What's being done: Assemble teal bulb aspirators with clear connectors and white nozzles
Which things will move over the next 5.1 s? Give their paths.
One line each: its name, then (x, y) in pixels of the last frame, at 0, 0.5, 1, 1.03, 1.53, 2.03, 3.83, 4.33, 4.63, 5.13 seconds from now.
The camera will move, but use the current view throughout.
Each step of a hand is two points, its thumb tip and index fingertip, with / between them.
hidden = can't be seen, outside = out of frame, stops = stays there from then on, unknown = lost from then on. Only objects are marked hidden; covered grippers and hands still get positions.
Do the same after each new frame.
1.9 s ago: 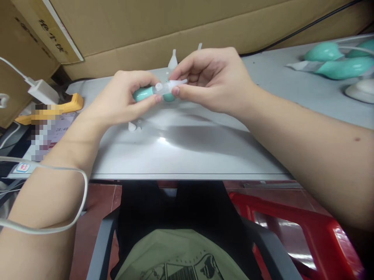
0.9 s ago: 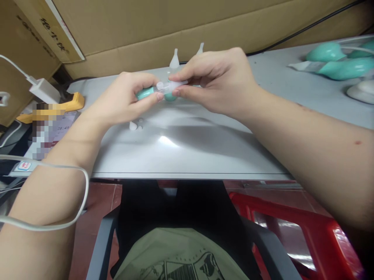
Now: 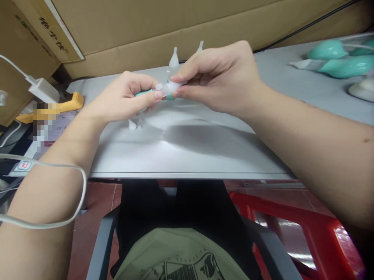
teal bulb with clear connector: (146, 94) (146, 96) (143, 111) (143, 111) (144, 99) (147, 97) (155, 93) (154, 86) stops
white nozzle: (175, 86) (172, 91) (170, 96) (170, 95) (170, 95) (171, 93) (153, 66) (152, 62) stops
left hand: (169, 103)/(157, 107) (164, 101)/(157, 107) (177, 108)/(151, 115) (178, 108)/(150, 115) (174, 109)/(153, 112) (159, 99)/(151, 107) (158, 84)/(156, 72) (149, 85)/(133, 86) (128, 118)/(128, 117) (129, 119)/(131, 121)
right hand: (169, 92)/(168, 88) (171, 92)/(165, 94) (170, 104)/(169, 99) (169, 103)/(170, 99) (166, 99)/(168, 98) (159, 104)/(171, 97) (161, 102)/(165, 106) (157, 117)/(154, 121) (151, 130)/(138, 134) (153, 124)/(152, 136)

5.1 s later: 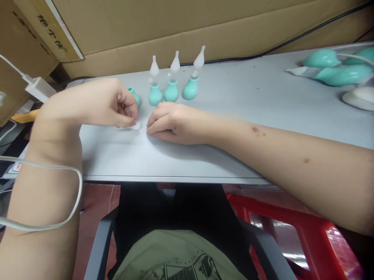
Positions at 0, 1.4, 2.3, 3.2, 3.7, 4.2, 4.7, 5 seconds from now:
white nozzle: (136, 126) (153, 99) (156, 99) (158, 100) (158, 99) (159, 99) (157, 101) (158, 103)
left hand: (129, 123)/(131, 125) (159, 112)/(155, 101) (175, 116)/(151, 104) (173, 111)/(155, 103) (176, 111)/(155, 103) (180, 112)/(156, 102) (175, 115)/(155, 105) (170, 113)/(155, 107)
right hand: (153, 129)/(152, 140) (157, 97)/(159, 97) (159, 101)/(158, 101) (157, 99)/(161, 102) (154, 96)/(162, 101) (159, 93)/(163, 101) (153, 104)/(163, 101) (154, 108)/(166, 99)

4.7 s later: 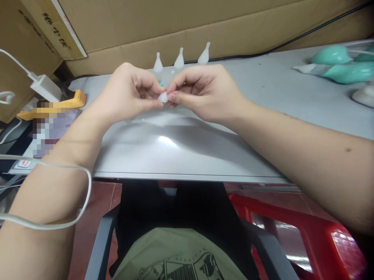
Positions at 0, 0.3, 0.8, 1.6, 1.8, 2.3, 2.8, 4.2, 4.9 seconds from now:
white nozzle: (163, 97) (164, 99) (164, 101) (163, 96) (150, 83) (137, 124) stops
clear plastic connector: hidden hidden hidden hidden (133, 110) (133, 110) (133, 110) (156, 99) (161, 96)
left hand: (181, 111)/(159, 101) (175, 110)/(160, 103) (175, 107)/(161, 108) (171, 104)/(165, 106) (163, 97)/(146, 87) (131, 121)/(134, 124) (134, 108)/(132, 105) (164, 107)/(159, 101) (174, 99)/(169, 90)
right hand: (158, 100)/(168, 97) (160, 104)/(172, 95) (158, 106)/(172, 95) (154, 103)/(171, 95) (153, 107)/(160, 108) (152, 128)/(139, 128) (155, 125)/(143, 124) (157, 101)/(164, 98) (157, 96)/(165, 92)

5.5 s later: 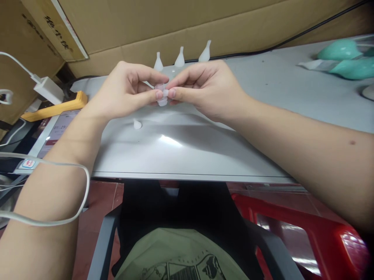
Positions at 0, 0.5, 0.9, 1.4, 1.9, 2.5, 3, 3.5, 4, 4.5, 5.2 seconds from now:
clear plastic connector: (162, 95) (162, 96) (162, 97) (163, 96) (169, 97) (167, 92) (169, 94) (165, 91) (169, 85) (169, 85) (169, 91)
teal bulb: (139, 94) (139, 94) (139, 94) (139, 94) (139, 94) (139, 94) (139, 94) (139, 94) (136, 96) (107, 57) (137, 91)
left hand: (180, 96)/(170, 85) (174, 101)/(167, 81) (174, 104)/(168, 84) (175, 102)/(172, 64) (170, 104)/(166, 97) (177, 92)/(171, 85) (173, 99)/(174, 80) (170, 79)/(166, 65) (140, 102)/(137, 96) (126, 46)/(117, 49) (150, 100)/(144, 96)
right hand: (155, 95)/(167, 91) (158, 102)/(170, 95) (153, 102)/(170, 96) (156, 109)/(153, 88) (157, 108)/(165, 98) (158, 105)/(164, 99) (158, 102)/(165, 99) (160, 99)/(167, 94) (158, 95)/(171, 86) (159, 98)/(171, 86) (162, 99)/(169, 93)

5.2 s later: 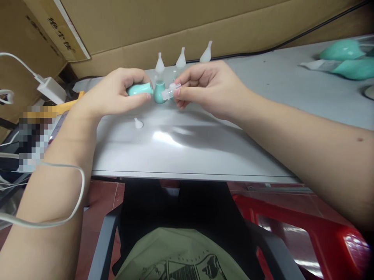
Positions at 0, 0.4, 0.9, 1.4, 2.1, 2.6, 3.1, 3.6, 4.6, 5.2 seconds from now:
white nozzle: (138, 124) (138, 124) (138, 124) (138, 124) (138, 124) (138, 124) (138, 124) (138, 124) (138, 124) (155, 109)
clear plastic connector: (171, 91) (169, 96) (170, 94) (172, 89) (173, 90) (174, 92) (175, 89) (174, 93) (150, 56) (152, 74)
teal bulb: (140, 91) (143, 95) (147, 97) (149, 92) (151, 93) (151, 94) (153, 91) (153, 95) (132, 71) (137, 81)
left hand: (152, 100)/(147, 96) (158, 109)/(156, 98) (162, 108)/(161, 104) (171, 102)/(155, 101) (168, 103)/(158, 103) (163, 104)/(160, 100) (172, 102)/(165, 98) (167, 105)/(161, 103) (157, 70)/(142, 76) (158, 84)/(142, 89)
right hand: (165, 99)/(172, 93) (162, 104)/(171, 99) (160, 104)/(170, 93) (161, 92)/(176, 89) (160, 98)/(177, 91) (162, 100)/(178, 93) (162, 98)/(179, 90) (159, 105)/(177, 97) (153, 122)/(152, 117) (153, 129)/(146, 132)

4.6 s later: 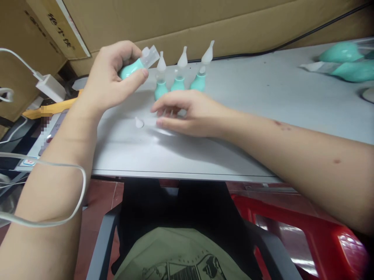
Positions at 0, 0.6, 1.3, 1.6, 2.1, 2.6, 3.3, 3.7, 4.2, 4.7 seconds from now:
white nozzle: (139, 123) (155, 109) (177, 88) (174, 91) (173, 89) (172, 92) (171, 98) (172, 98) (169, 104) (172, 101)
clear plastic connector: (150, 57) (152, 74) (147, 83) (153, 88) (163, 95) (163, 96) (162, 100) (163, 101) stops
teal bulb: (131, 71) (136, 81) (136, 102) (139, 106) (146, 114) (146, 114) (145, 115) stops
left hand: (157, 71)/(141, 76) (157, 84)/(141, 89) (158, 94)/(149, 86) (162, 99)/(157, 97) (172, 110)/(163, 109) (172, 107)/(163, 109) (175, 108)/(158, 114) (176, 108)/(156, 116) (178, 112)/(157, 120) (172, 116)/(159, 117)
right hand: (152, 123)/(152, 118) (152, 130)/(145, 133) (161, 95)/(173, 78) (159, 94)/(177, 85) (160, 89)/(180, 83) (160, 102)/(168, 86) (163, 101)/(168, 95) (165, 98)/(167, 97) (162, 106)/(169, 101) (167, 102)/(169, 102)

